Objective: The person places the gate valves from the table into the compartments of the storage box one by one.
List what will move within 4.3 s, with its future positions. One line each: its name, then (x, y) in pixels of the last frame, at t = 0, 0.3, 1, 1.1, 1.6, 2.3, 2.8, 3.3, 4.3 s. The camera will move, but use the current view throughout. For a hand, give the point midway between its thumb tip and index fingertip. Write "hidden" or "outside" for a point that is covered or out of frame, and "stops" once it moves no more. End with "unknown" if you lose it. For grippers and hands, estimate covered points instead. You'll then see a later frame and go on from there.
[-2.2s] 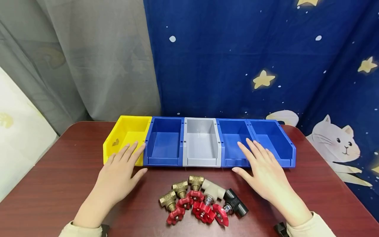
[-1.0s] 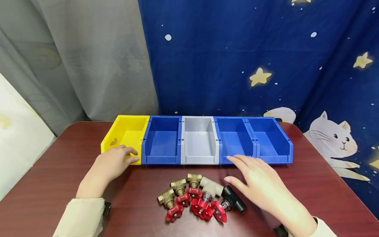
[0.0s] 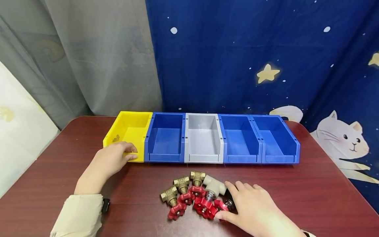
black gate valve with red handwheel: (228, 205) (228, 205) (229, 206) (229, 205) (233, 197) (251, 177) (266, 165) (280, 157) (284, 140)
right hand: (218, 201) (217, 202) (221, 199) (221, 199) (227, 196) (241, 173) (256, 162) (271, 153) (276, 135)

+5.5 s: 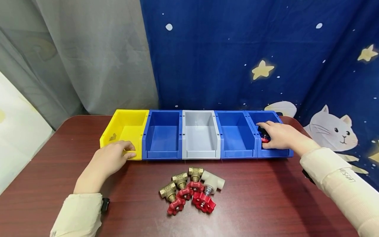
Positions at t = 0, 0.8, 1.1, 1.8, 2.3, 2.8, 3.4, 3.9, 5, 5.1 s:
right hand: (257, 135) (255, 138) (257, 137) (264, 138) (247, 153) (227, 178) (209, 194) (200, 193) (197, 190) (198, 190)

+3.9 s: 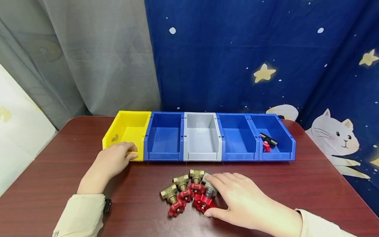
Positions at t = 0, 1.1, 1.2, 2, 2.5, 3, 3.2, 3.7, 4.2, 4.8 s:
white gate valve with red handwheel: (208, 193) (207, 194) (206, 195) (212, 190) (224, 182) (233, 173) (234, 167) (240, 151) (238, 140) (233, 136)
right hand: (201, 195) (198, 192) (199, 191) (203, 188) (214, 179) (224, 169) (225, 164) (232, 146) (231, 137) (227, 134)

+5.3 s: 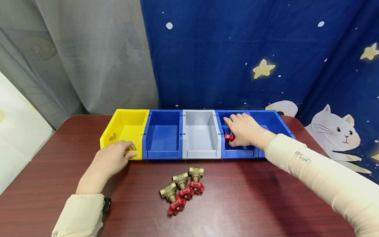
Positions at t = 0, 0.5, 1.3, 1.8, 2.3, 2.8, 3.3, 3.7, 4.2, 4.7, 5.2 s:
right hand: (224, 131) (224, 134) (222, 136) (222, 135) (222, 135) (225, 135) (221, 138) (209, 151) (194, 172) (190, 182) (188, 183)

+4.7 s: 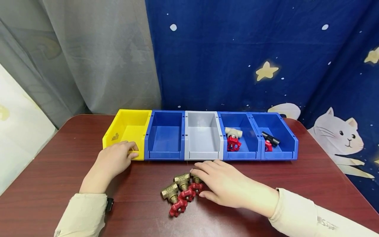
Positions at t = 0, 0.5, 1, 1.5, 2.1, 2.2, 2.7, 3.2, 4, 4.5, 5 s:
brass gate valve with red handwheel: (197, 182) (197, 182) (197, 182) (196, 183) (199, 182) (200, 181) (203, 178) (204, 160) (198, 139) (196, 137) (195, 138)
right hand: (192, 183) (190, 184) (188, 185) (189, 184) (192, 182) (192, 181) (193, 175) (195, 158) (191, 140) stops

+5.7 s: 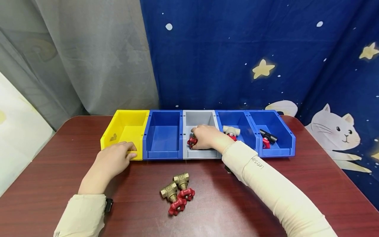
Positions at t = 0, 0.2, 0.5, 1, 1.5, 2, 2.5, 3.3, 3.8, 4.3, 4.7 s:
right hand: (189, 142) (189, 143) (189, 143) (187, 139) (191, 138) (208, 142) (238, 133) (265, 135) (266, 146) (264, 153) (264, 153)

